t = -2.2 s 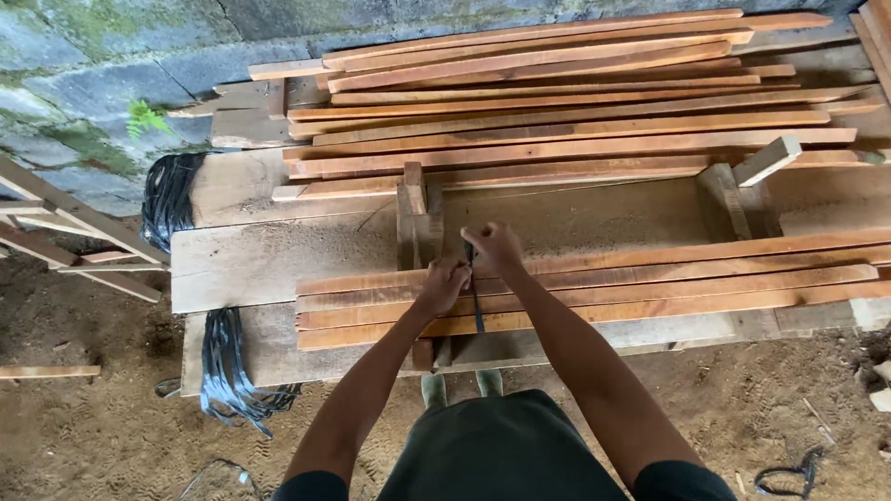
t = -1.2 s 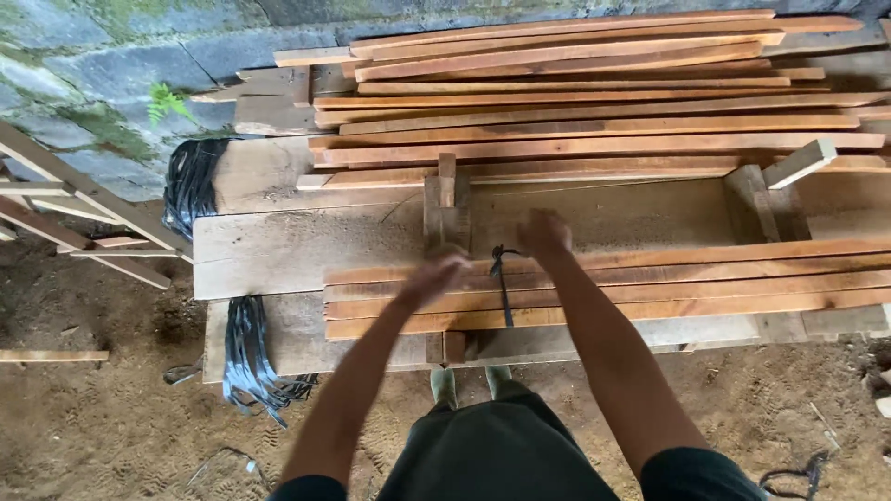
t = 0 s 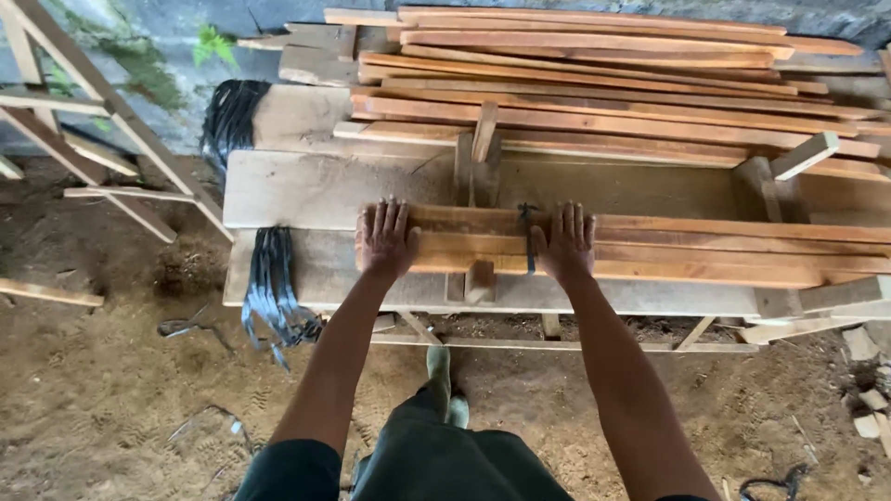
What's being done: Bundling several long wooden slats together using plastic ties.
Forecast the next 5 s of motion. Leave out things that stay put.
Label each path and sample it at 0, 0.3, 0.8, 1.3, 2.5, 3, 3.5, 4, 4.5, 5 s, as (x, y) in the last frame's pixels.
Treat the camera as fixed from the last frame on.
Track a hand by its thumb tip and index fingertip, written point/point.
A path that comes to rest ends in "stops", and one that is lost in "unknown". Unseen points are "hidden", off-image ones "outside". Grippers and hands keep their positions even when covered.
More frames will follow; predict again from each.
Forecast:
bundle of long wooden slats: (647, 249) (641, 242) (637, 252) (627, 245) (612, 238) (655, 253) stops
black plastic tie: hidden hidden hidden hidden hidden (403, 222) (511, 249) (620, 326) (578, 259) (576, 204)
left hand: (417, 230)/(406, 202) (415, 256)/(405, 223) (402, 295)/(405, 251) (371, 300)/(391, 268) (291, 260)/(293, 261) (357, 295)/(359, 295) (477, 329)/(471, 320) (570, 307)/(577, 309) (526, 240)/(538, 241) (555, 199)/(563, 199)
right hand: (533, 229)/(558, 207) (527, 248)/(550, 222) (448, 244)/(464, 231) (463, 239)/(482, 239) (466, 235)/(486, 234) (398, 279)/(407, 281) (491, 328)/(487, 346) (640, 345)/(624, 337) (754, 308)/(738, 303) (730, 244)/(750, 208)

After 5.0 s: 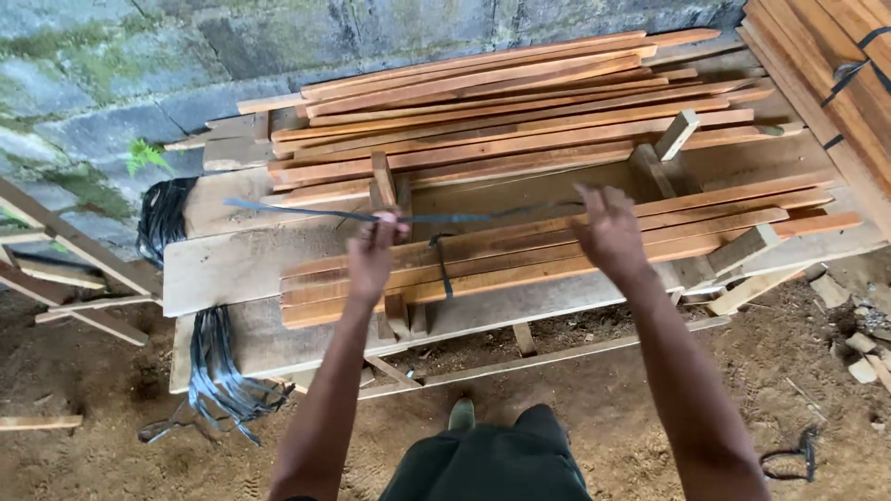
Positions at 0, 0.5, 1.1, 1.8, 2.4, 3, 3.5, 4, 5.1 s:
black plastic tie: (411, 217) (501, 219) (608, 186) (611, 198) (679, 179) (677, 156) (670, 157) (690, 161) (674, 259)
left hand: (389, 217)/(398, 215) (516, 221)/(522, 227) (524, 185)/(529, 184) (569, 195)/(575, 189) (593, 190)/(593, 189) (615, 226)/(620, 227) (643, 269)/(643, 268) (657, 260)/(633, 267) (685, 288)/(690, 283)
right hand: (570, 225)/(572, 189) (526, 234)/(519, 207) (681, 194)/(671, 189) (635, 211)/(625, 175) (692, 177)/(681, 175) (708, 148)/(700, 146) (684, 151)/(675, 155) (661, 184)/(650, 191) (671, 187)/(670, 192)

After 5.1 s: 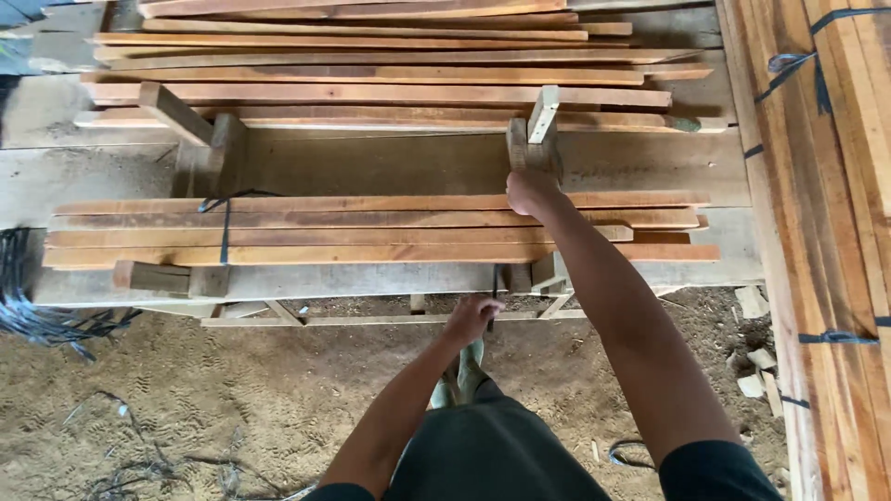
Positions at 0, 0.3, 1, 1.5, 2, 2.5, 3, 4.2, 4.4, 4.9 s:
black plastic tie: (497, 276) (498, 293) (499, 296) (520, 208) (483, 227) (483, 222) (477, 217) (473, 230) (473, 231) (478, 225)
left hand: (498, 309)/(506, 305) (496, 336)/(506, 323) (494, 354)/(508, 334) (483, 261)/(513, 236) (482, 186)/(482, 199) (481, 183)/(478, 195) (484, 187)/(476, 188) (497, 187)/(488, 207) (489, 182)/(486, 205) (482, 182)/(481, 209)
right hand: (513, 196)/(518, 201) (514, 236)/(518, 233) (509, 275)/(505, 275) (526, 194)/(503, 186) (508, 180)/(501, 175) (503, 170)/(493, 163) (502, 171)/(503, 161) (516, 171)/(511, 169) (514, 170)/(513, 170) (499, 175)/(495, 172)

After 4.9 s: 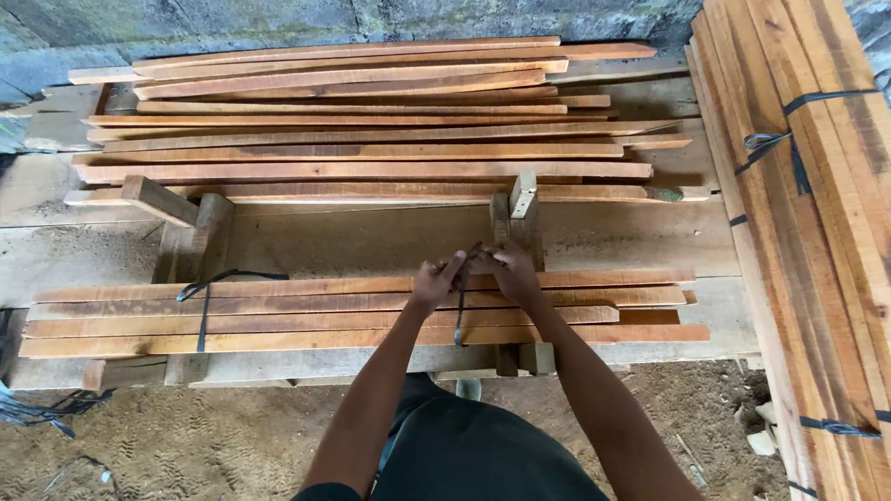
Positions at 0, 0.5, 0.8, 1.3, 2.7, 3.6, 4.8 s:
black plastic tie: (461, 298) (484, 296) (493, 287) (495, 284) (478, 286) stops
left hand: (464, 253)/(464, 279) (481, 246)/(466, 277) (462, 238)/(467, 267) (444, 241)/(460, 252) (469, 248)/(468, 264) (474, 250)/(467, 256) (469, 273)/(476, 292)
right hand: (480, 249)/(477, 245) (480, 255)/(477, 246) (491, 244)/(484, 242) (503, 237)/(499, 233) (486, 224)/(492, 228) (485, 237)/(495, 249) (493, 202)/(498, 222)

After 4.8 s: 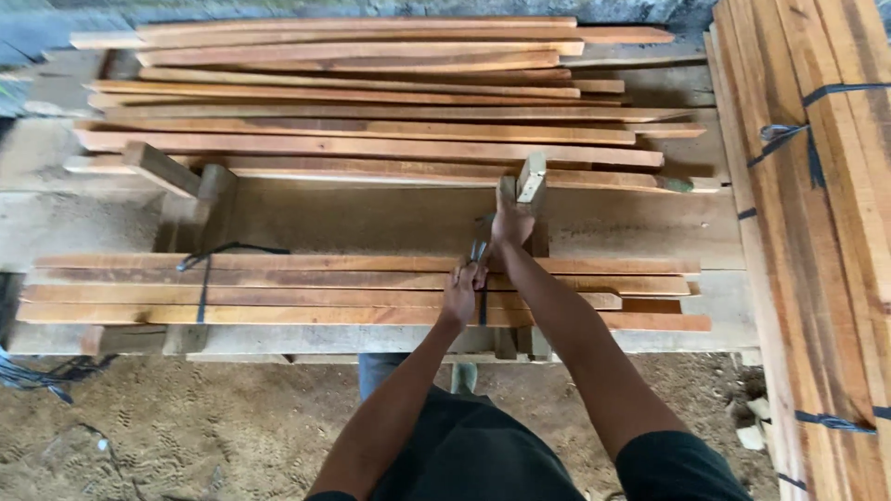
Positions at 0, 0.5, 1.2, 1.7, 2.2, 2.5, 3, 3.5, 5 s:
left hand: (476, 261)/(483, 281) (476, 281)/(479, 297) (448, 258)/(456, 265) (462, 274)/(452, 298) (459, 269)/(469, 279) (454, 261)/(456, 268) (449, 262)/(449, 278) (450, 255)/(453, 273) (451, 268)/(459, 280)
right hand: (503, 192)/(508, 213) (471, 215)/(475, 234) (454, 217)/(464, 229) (461, 214)/(468, 230) (452, 216)/(461, 231) (453, 214)/(460, 230) (452, 208)/(462, 224) (447, 216)/(457, 231) (447, 219)/(455, 232)

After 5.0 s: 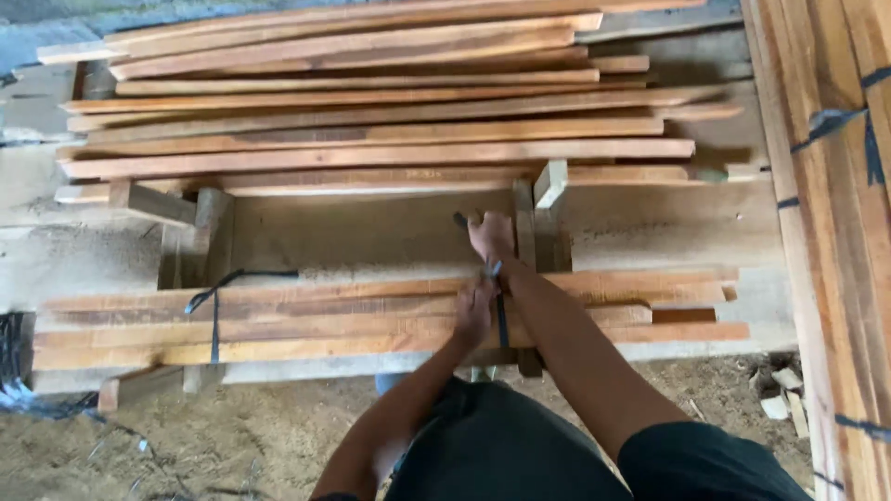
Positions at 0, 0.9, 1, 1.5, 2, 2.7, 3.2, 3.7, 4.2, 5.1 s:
left hand: (484, 284)/(492, 296) (482, 273)/(481, 298) (483, 272)/(483, 295) (485, 274)/(483, 295) (486, 257)/(486, 270) (500, 252)/(500, 274) (500, 280)/(494, 290) (503, 270)/(495, 296) (510, 288)/(501, 278) (502, 289)/(491, 283)
right hand: (471, 222)/(480, 235) (470, 217)/(481, 234) (468, 219)/(477, 235) (481, 212)/(491, 229) (529, 271)/(531, 275) (511, 297)/(497, 287) (515, 302)/(510, 296) (530, 287)/(519, 270) (507, 260)/(509, 277) (505, 293)/(501, 275)

